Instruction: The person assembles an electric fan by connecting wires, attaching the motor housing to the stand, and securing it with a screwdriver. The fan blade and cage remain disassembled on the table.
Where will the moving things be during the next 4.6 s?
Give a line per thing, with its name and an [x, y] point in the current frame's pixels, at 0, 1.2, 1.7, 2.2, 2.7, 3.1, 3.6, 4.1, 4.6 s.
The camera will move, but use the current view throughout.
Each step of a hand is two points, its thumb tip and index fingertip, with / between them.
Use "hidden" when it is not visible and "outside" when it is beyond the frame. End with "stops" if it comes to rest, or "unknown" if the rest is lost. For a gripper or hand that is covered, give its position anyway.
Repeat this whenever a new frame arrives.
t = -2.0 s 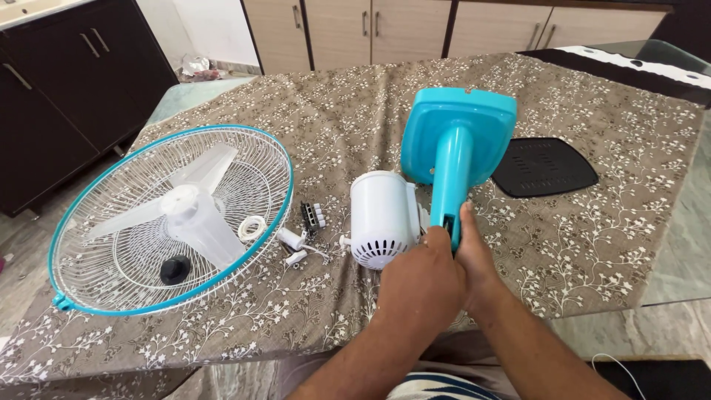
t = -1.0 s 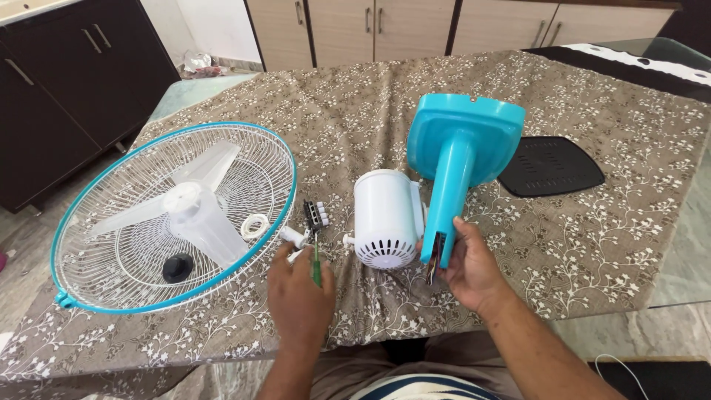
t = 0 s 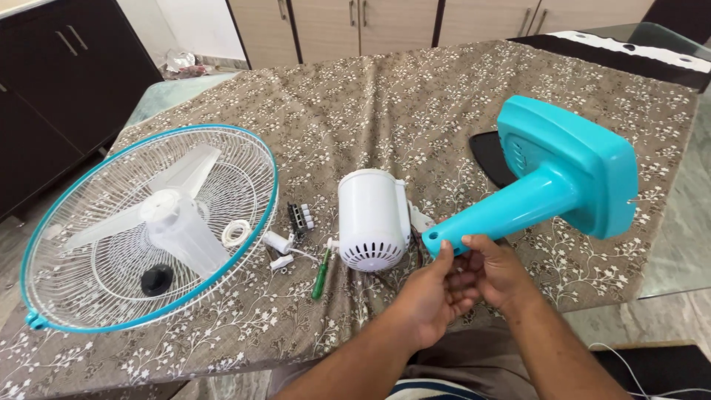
teal fan stand with base: [550, 183] [542, 229] [535, 225] [553, 228] [558, 220] [585, 210] [529, 210] [496, 190] [480, 174]
white fan motor housing: [372, 220] [372, 220] [372, 220] [372, 220] [372, 220] [378, 194] [388, 194] stops
left hand: [444, 244]/[471, 264] [473, 238]/[477, 253] [423, 244]/[422, 192] [435, 188]/[426, 164] [457, 203]/[438, 194] [438, 207]/[437, 201] [432, 204]/[433, 159] [468, 230]/[459, 166] [406, 169]/[407, 147]
right hand: [468, 240]/[455, 239] [601, 222]/[585, 212] [545, 240]/[538, 218] [548, 259]/[557, 224] [571, 245]/[573, 215] [576, 221]/[598, 181] [523, 242]/[538, 207] [467, 261]/[464, 201] [486, 255]/[468, 234]

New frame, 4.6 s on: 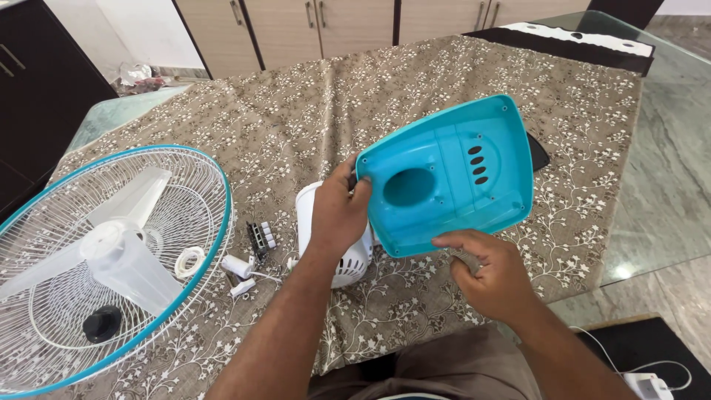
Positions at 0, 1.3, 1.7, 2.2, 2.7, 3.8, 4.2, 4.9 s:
teal fan stand with base: [442, 178] [484, 199] [536, 201] [567, 201] [571, 196] [556, 196] [518, 196] [476, 191]
white fan motor housing: [328, 239] [328, 239] [328, 239] [328, 239] [323, 218] [317, 220] stops
left hand: [366, 179]/[367, 155] [449, 229]/[452, 218] [408, 222]/[392, 220] [408, 231]/[389, 216] [397, 265]/[397, 224] [384, 232]/[384, 232] [383, 226]/[368, 196] [403, 256]/[401, 168]
right hand: [456, 261]/[436, 241] [462, 243]/[468, 227] [554, 237]/[565, 217] [601, 242]/[608, 221] [595, 238]/[608, 222] [568, 239]/[580, 229] [525, 243]/[534, 235] [423, 277]/[435, 251]

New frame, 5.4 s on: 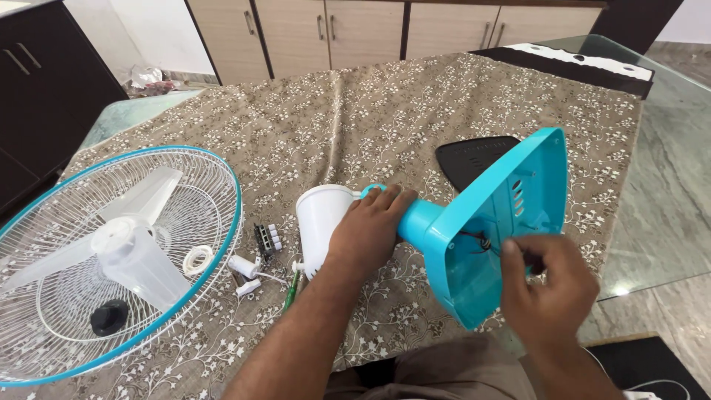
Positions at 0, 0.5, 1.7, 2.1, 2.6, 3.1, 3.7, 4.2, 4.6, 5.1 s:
teal fan stand with base: [483, 226] [483, 250] [494, 245] [473, 216] [453, 205] [434, 222] [390, 245] stops
white fan motor housing: [322, 222] [322, 222] [340, 191] [330, 165] [318, 157] [310, 160] [309, 167] stops
left hand: [398, 233]/[411, 191] [390, 247]/[396, 203] [327, 239]/[332, 189] [319, 206]/[322, 166] [311, 197]/[302, 156] [320, 197]/[317, 173] [320, 261]/[297, 241] [374, 286]/[383, 284] [376, 291]/[380, 284] [371, 293]/[359, 278]
right hand: [507, 240]/[516, 240] [498, 256]/[498, 251] [503, 257]/[502, 249] [486, 218]/[485, 217] [465, 209]/[461, 211] [449, 229]/[440, 235] [387, 288]/[378, 293] [383, 298]/[373, 303] [389, 291]/[382, 292] [384, 287]/[381, 293]

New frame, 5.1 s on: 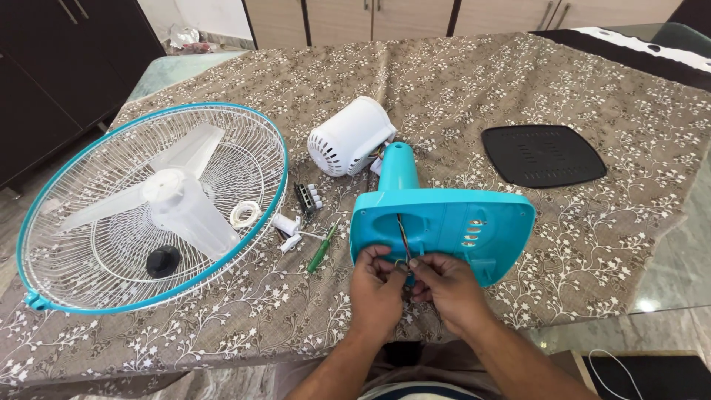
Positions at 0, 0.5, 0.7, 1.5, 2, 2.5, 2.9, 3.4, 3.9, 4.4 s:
teal fan stand with base: [431, 220] [431, 220] [431, 220] [431, 220] [431, 220] [433, 222] [489, 200] [499, 163] [506, 162] [508, 168]
left hand: [403, 267]/[391, 251] [410, 272]/[408, 266] [414, 272]/[411, 265] [408, 268]/[416, 262] [410, 269]/[412, 270] [366, 248]/[335, 225] [451, 267]/[449, 240] [449, 253]/[450, 237] [355, 192]/[343, 190] [343, 155]/[298, 167]
right hand: [415, 263]/[409, 269] [424, 259]/[414, 265] [428, 266]/[418, 265] [419, 279]/[416, 263] [419, 280]/[416, 271] [427, 276]/[432, 261] [429, 277]/[458, 236] [511, 221]/[518, 213] [475, 242]/[526, 228] [482, 177]/[471, 175]

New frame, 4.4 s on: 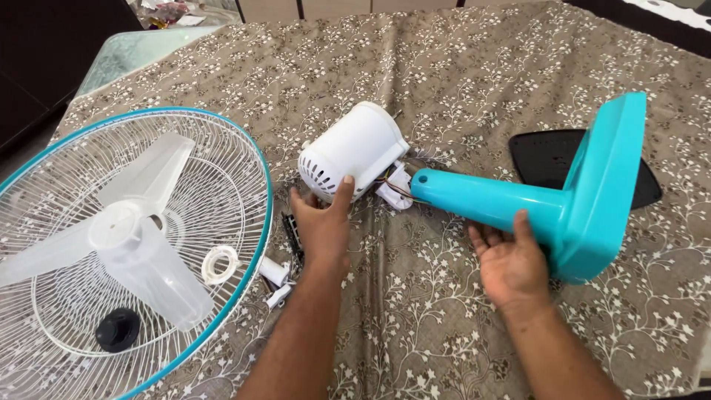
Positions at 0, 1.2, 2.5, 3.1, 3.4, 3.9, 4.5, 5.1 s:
teal fan stand with base: [561, 206] [583, 195] [589, 218] [616, 226] [625, 231] [624, 252] [628, 264] [659, 269]
white fan motor housing: [351, 153] [365, 179] [404, 268] [376, 254] [369, 262] [366, 261] [358, 265] [360, 267]
left hand: [348, 183]/[291, 191] [368, 191]/[335, 199] [433, 327]/[347, 276] [438, 310]/[440, 255] [431, 285]/[436, 259] [432, 264]/[428, 253] [412, 281]/[402, 218] [434, 275]/[422, 258]
right hand: [525, 213]/[506, 204] [580, 215]/[530, 192] [536, 250]/[530, 231] [543, 261]/[547, 238] [552, 247]/[541, 231] [521, 252]/[525, 232] [529, 267]/[529, 250] [546, 260]/[550, 247]

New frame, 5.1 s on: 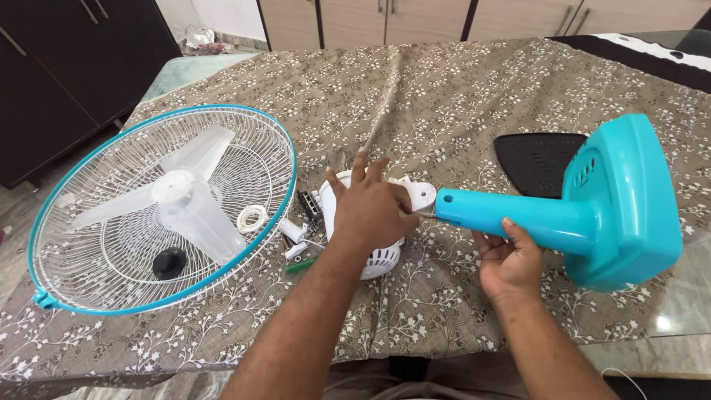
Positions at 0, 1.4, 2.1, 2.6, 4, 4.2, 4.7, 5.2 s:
teal fan stand with base: [587, 217] [540, 147] [532, 149] [531, 160] [551, 192] stops
left hand: [414, 221]/[405, 211] [413, 221]/[398, 173] [414, 224]/[399, 179] [434, 220]/[419, 177] [424, 217]/[429, 185] [422, 214]/[429, 185] [414, 189]/[417, 160] [402, 269]/[341, 212]
right hand: [507, 220]/[511, 212] [492, 173]/[486, 165] [481, 182]/[480, 170] [474, 189]/[479, 177] [430, 224]/[424, 227] [434, 223]/[428, 226] [431, 232]/[432, 230] [411, 248]/[416, 219]

